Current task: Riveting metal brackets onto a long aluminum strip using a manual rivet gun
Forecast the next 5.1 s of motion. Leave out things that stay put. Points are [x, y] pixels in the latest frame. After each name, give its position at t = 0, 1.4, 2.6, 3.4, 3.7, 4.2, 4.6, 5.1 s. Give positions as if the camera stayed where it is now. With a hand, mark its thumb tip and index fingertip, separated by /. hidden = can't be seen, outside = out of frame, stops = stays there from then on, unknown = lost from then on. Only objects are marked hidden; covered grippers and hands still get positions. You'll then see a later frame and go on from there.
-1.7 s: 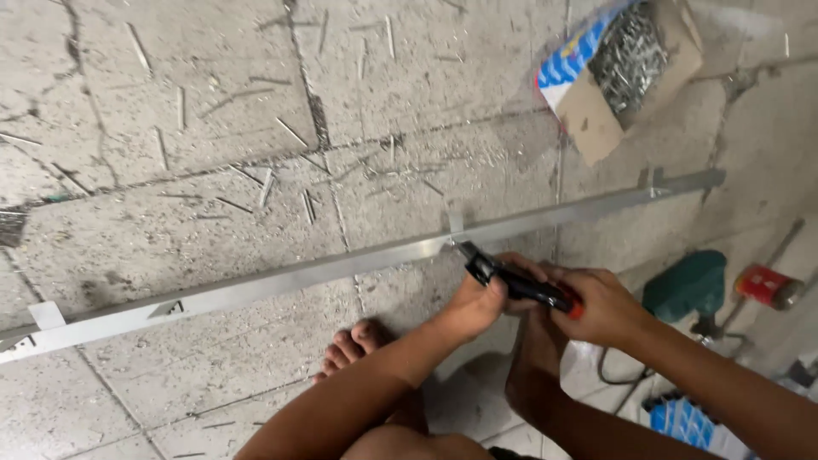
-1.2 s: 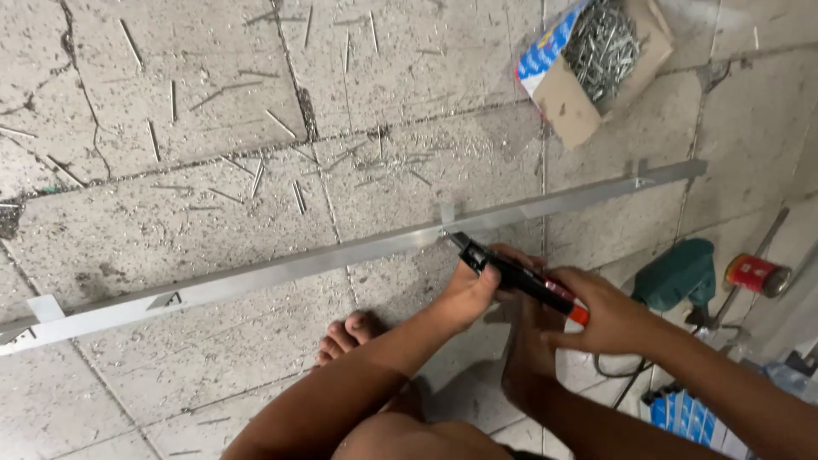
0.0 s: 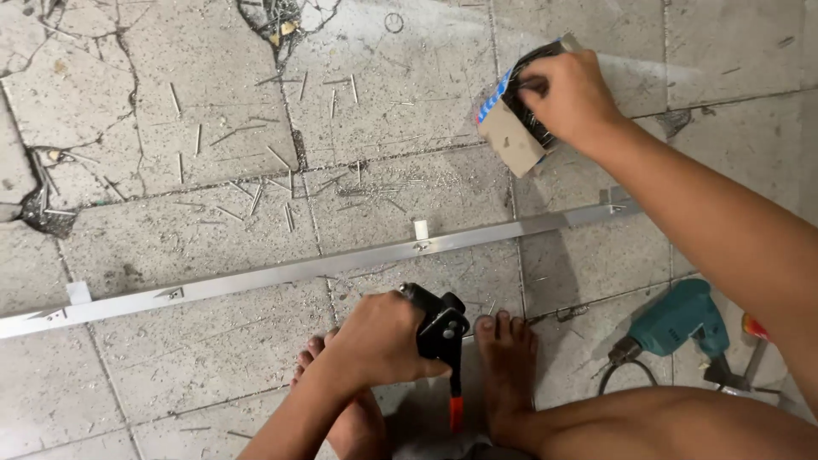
black rivet gun with orange grips: [442, 335] [472, 303] [520, 250] [478, 264] [473, 263] [479, 263] [478, 251] [443, 252]
long aluminum strip with brackets: [345, 262] [345, 262] [341, 284] [336, 267] stops
silver blind rivet: hidden [418, 233] [454, 219] [414, 249] [411, 248] hidden hidden hidden
left hand: [444, 370]/[418, 336] [473, 338]/[450, 305] [422, 283]/[413, 266] [406, 261]/[404, 246] [405, 266]/[406, 240] [419, 262]/[409, 240] [418, 254]/[410, 240] [413, 258]/[406, 243]
right hand: [522, 91]/[517, 78] [508, 300]/[461, 225] [536, 308]/[545, 306] [523, 284]/[547, 301] [517, 285]/[522, 292] [512, 280]/[516, 286] [505, 271]/[515, 269] [454, 272]/[452, 240]

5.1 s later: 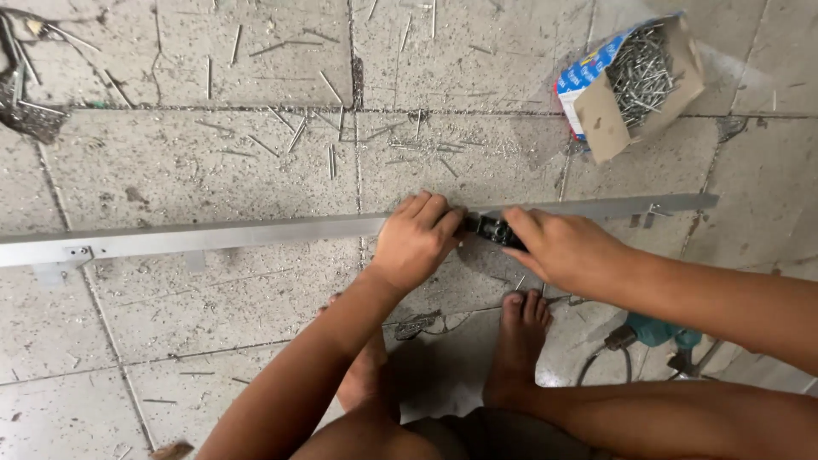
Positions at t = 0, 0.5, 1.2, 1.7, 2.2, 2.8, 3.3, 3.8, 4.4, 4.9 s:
black rivet gun with orange grips: [501, 233] [510, 231] [528, 256] [539, 256] [535, 252] [535, 253] [533, 252] [545, 259] [560, 214] [556, 249]
long aluminum strip with brackets: [371, 225] [375, 228] [431, 239] [435, 239] [432, 238] [434, 243] [452, 238] [455, 237] [421, 221] [595, 183]
left hand: [461, 231]/[461, 216] [463, 232]/[460, 218] [489, 275]/[540, 198] [517, 265]/[525, 240] [506, 271]/[523, 220] [522, 267]/[531, 238] [526, 269]/[529, 243] [530, 271]/[527, 243] [457, 225]/[456, 205] [560, 209]/[536, 207]
right hand: [510, 255]/[512, 221] [508, 259]/[510, 218] [528, 280]/[522, 207] [573, 304]/[549, 246] [571, 293]/[577, 286] [566, 285]/[579, 286] [564, 292]/[579, 279] [581, 321]/[587, 286] [594, 285]/[607, 283] [563, 320]/[591, 332]

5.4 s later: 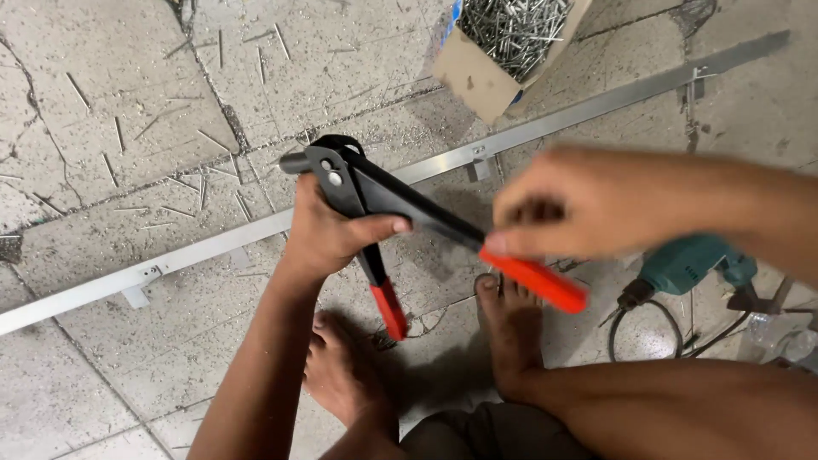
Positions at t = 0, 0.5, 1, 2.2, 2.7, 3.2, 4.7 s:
black rivet gun with orange grips: [383, 204] [421, 281] [431, 284] [364, 250] [562, 145] [607, 175] [513, 207]
long aluminum strip with brackets: [396, 178] [396, 178] [396, 178] [396, 178] [338, 206] [374, 192] [357, 203]
silver blind rivet: hidden hidden hidden [264, 215] [477, 87] [530, 116] [449, 167]
left hand: [408, 231]/[376, 201] [428, 316]/[425, 278] [438, 318]/[416, 286] [374, 280]/[346, 267] [201, 264]/[210, 245] [245, 254]/[229, 221] [472, 256]/[481, 226]
right hand: [496, 238]/[520, 256] [508, 59]/[503, 53] unknown

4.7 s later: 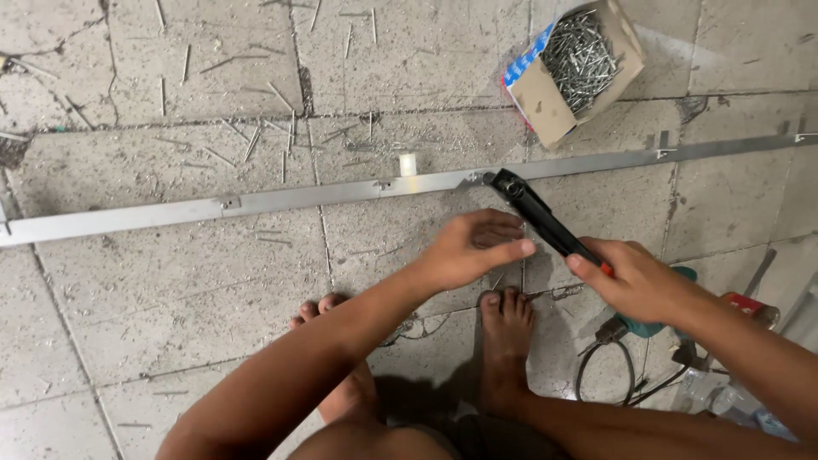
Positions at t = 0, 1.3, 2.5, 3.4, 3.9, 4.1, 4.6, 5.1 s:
black rivet gun with orange grips: [543, 220] [525, 218] [542, 233] [504, 189] [455, 279] [456, 273] [489, 283] [487, 274]
left hand: [530, 244]/[522, 227] [538, 195]/[534, 225] [536, 185]/[551, 228] [529, 230]/[520, 200] [455, 324]/[431, 284] [452, 315]/[435, 272] [477, 313]/[476, 264] [468, 300]/[466, 255]
right hand: [569, 259]/[587, 280] [548, 271]/[560, 261] [565, 309]/[554, 256] [599, 288]/[602, 295] [556, 74]/[552, 68] [577, 90]/[577, 85] [478, 233]/[472, 221] [509, 251]/[474, 194]

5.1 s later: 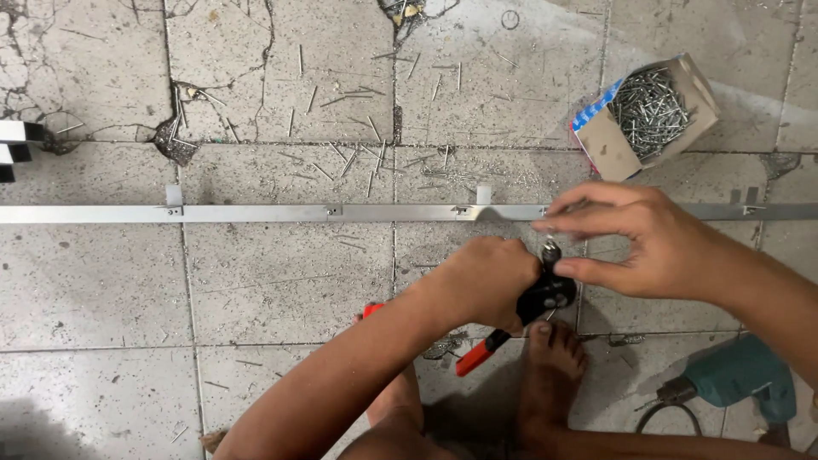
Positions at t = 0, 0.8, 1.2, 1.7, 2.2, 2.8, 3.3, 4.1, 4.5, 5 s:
black rivet gun with orange grips: [539, 300] [543, 245] [530, 256] [519, 248] [523, 250] [529, 257] [527, 261] [540, 267] [529, 257] [527, 263]
silver blind rivet: [550, 243] [478, 201] [474, 215] [465, 210] [459, 210] [463, 209] [471, 218] [470, 209] [465, 209] hidden
left hand: [519, 322]/[521, 281] [579, 236]/[556, 245] [553, 243]/[536, 256] [530, 221]/[534, 232] [507, 238]/[535, 248] [505, 243]/[543, 250] [480, 269]/[451, 243] [501, 223]/[539, 249] [510, 273]/[472, 237] [440, 236]/[437, 195]
right hand: [562, 275]/[534, 221] [541, 320]/[548, 315] [541, 314]/[555, 319] [540, 293]/[559, 288] [565, 319]/[542, 262] [575, 333]/[560, 287] [544, 297]/[561, 298] [585, 339]/[559, 292] [553, 329]/[558, 290] [558, 304]/[575, 303]

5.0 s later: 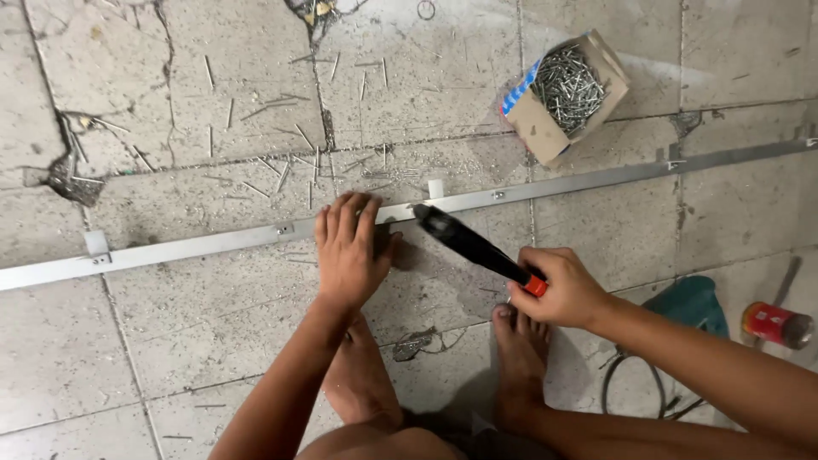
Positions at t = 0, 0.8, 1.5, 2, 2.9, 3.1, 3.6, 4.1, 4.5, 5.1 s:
black rivet gun with orange grips: [476, 248] [477, 211] [486, 305] [496, 302] [518, 236] [514, 244] [504, 234] [512, 223] [494, 218] [492, 213]
long aluminum strip with brackets: [403, 212] [420, 210] stops
silver blind rivet: hidden hidden hidden [499, 251] [446, 187] [454, 200] [435, 199] [434, 202] [420, 200] [426, 200]
left hand: [386, 235]/[376, 195] [488, 182]/[494, 157] [484, 338]/[462, 306] [482, 333]/[468, 296] [533, 217]/[510, 219] [537, 217]/[520, 232] [504, 202]/[498, 219] [505, 197]/[504, 213] [467, 202]/[494, 208] [479, 201]/[492, 226]
right hand: [510, 283]/[526, 279] [519, 279]/[546, 285] [542, 82]/[539, 79] [485, 239]/[484, 232] [515, 332]/[517, 294] [525, 316]/[530, 299] [533, 298]/[538, 283] [541, 265]/[537, 238] [534, 236]/[547, 249] [534, 237]/[542, 251]

